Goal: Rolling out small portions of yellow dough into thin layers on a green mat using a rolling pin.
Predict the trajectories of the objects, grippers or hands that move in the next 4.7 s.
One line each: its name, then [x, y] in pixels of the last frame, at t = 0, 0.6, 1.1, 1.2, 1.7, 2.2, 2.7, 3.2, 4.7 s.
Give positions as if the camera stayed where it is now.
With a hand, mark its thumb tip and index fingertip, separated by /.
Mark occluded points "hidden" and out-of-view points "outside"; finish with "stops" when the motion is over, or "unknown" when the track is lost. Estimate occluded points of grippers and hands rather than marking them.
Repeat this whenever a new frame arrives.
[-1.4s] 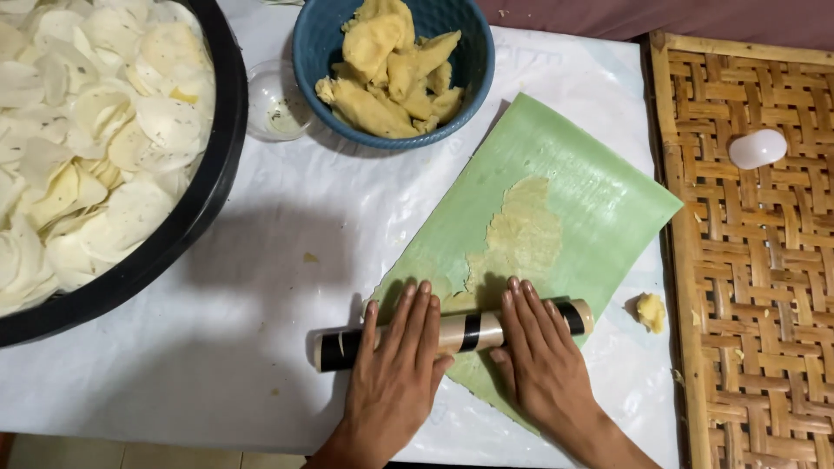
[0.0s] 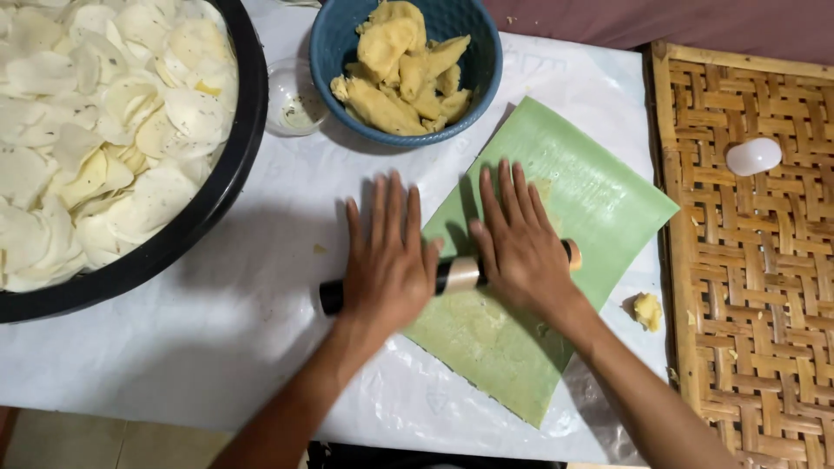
black-striped rolling pin: [451, 275] [447, 290] [439, 275] [434, 290] [432, 281] [388, 296] [408, 309] [448, 307] [467, 324]
green mat: [534, 254] [534, 254] [534, 254] [534, 254] [530, 270] [531, 272] [531, 272] [531, 272] [543, 269]
small yellow dough lump: [646, 310] [646, 310] [646, 310] [646, 310] [646, 310] [641, 312] [463, 304] [476, 285] [476, 285]
left hand: [444, 244]/[417, 195] [447, 279]/[419, 227] [439, 252]/[409, 220] [444, 293]/[411, 260] [428, 307]/[409, 275] [396, 325]/[377, 323] [408, 348]/[392, 338] [420, 311]/[439, 284] [444, 333]/[452, 294]
right hand: [469, 232]/[479, 178] [468, 261]/[481, 203] [470, 221]/[479, 167] [458, 308]/[470, 244] [530, 418]/[505, 383] [628, 322]/[643, 295] [461, 325]/[461, 301] [496, 322]/[499, 275] [529, 140]/[546, 114]

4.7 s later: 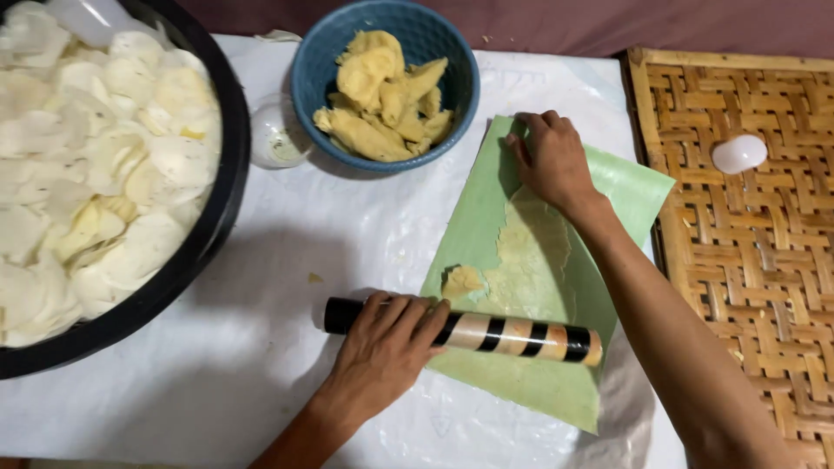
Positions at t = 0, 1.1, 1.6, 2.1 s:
black-striped rolling pin: [463, 331] [466, 311] [461, 285] [464, 282]
left hand: [442, 342]/[445, 303] [461, 319]/[464, 267] [453, 250]/[437, 201] [465, 255]/[438, 205]
right hand: [512, 140]/[526, 113] [481, 318]/[499, 267] [493, 248]/[509, 201] [494, 239]/[508, 198]

